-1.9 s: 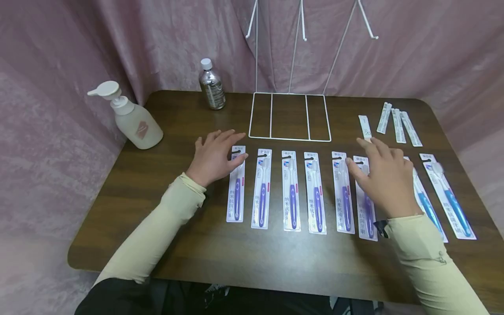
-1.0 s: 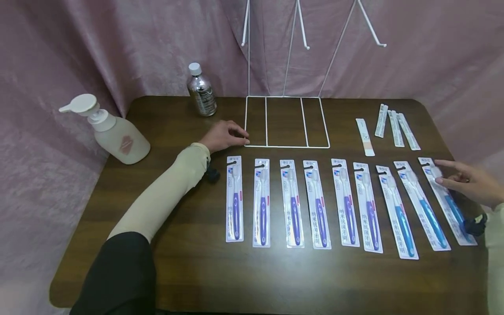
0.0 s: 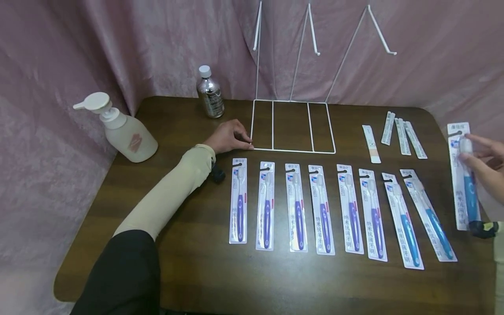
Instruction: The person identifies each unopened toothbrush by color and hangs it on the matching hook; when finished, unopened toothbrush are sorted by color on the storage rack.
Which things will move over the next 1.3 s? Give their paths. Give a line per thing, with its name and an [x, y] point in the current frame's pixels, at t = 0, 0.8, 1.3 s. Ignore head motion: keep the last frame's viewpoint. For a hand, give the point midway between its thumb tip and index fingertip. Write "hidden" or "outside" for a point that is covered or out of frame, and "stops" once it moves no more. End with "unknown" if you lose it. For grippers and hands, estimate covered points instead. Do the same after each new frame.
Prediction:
packaged blue toothbrush: [464, 177] [380, 105] [355, 64]
right hand: [458, 142] [392, 70] [364, 42]

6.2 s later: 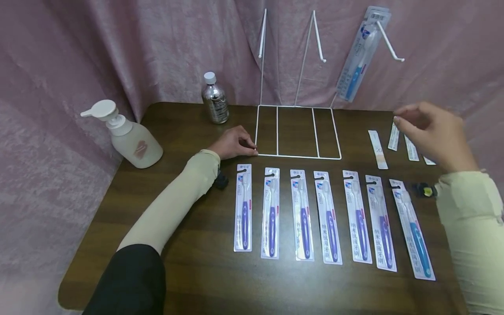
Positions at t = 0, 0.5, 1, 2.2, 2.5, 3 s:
packaged blue toothbrush: [412, 229] [412, 228] [411, 221] [379, 104] [369, 89] [360, 62]
right hand: [391, 118] [403, 197] [399, 190] [393, 80] [381, 67] [370, 43]

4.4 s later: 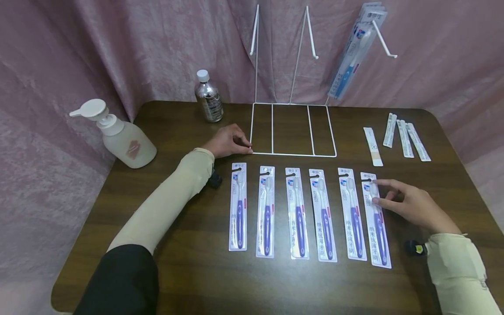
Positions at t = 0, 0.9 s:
packaged purple toothbrush: [376, 220] [350, 122]
right hand: [371, 192] [355, 98]

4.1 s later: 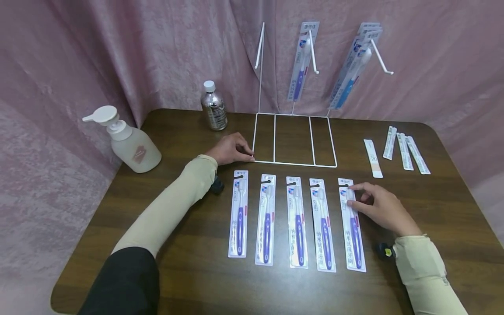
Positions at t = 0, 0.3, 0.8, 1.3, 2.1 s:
packaged purple toothbrush: [352, 224] [353, 211] [330, 132] [305, 113] [302, 67]
right hand: [345, 197] [347, 182] [334, 108] [310, 87] [306, 52]

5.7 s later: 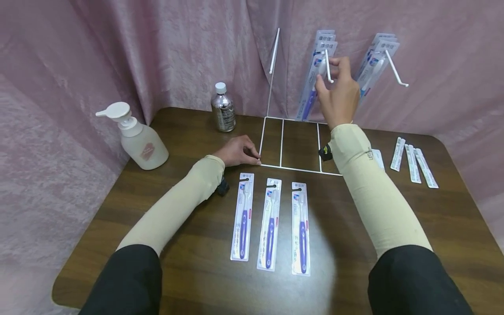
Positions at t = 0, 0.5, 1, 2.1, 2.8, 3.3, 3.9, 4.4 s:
packaged purple toothbrush: [301, 228] [301, 228] [301, 228] [309, 204] [324, 122] [314, 97] [313, 86] [315, 83]
right hand: [322, 69] [323, 66] [318, 135] [305, 177] [332, 98] [322, 80] [325, 73] [287, 162]

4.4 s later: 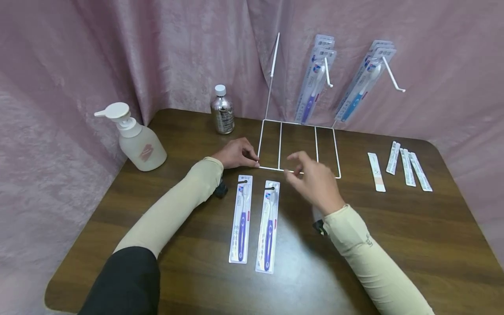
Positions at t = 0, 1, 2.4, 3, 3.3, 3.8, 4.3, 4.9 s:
packaged purple toothbrush: [268, 227] [266, 226] [319, 127] [312, 99] stops
packaged purple toothbrush: [241, 219] [241, 219] [241, 219] [241, 219] [241, 219] [241, 219] [241, 218] [257, 211]
right hand: [285, 165] [271, 198] [329, 104] [322, 84] [324, 84] [263, 160] [243, 190] [256, 183]

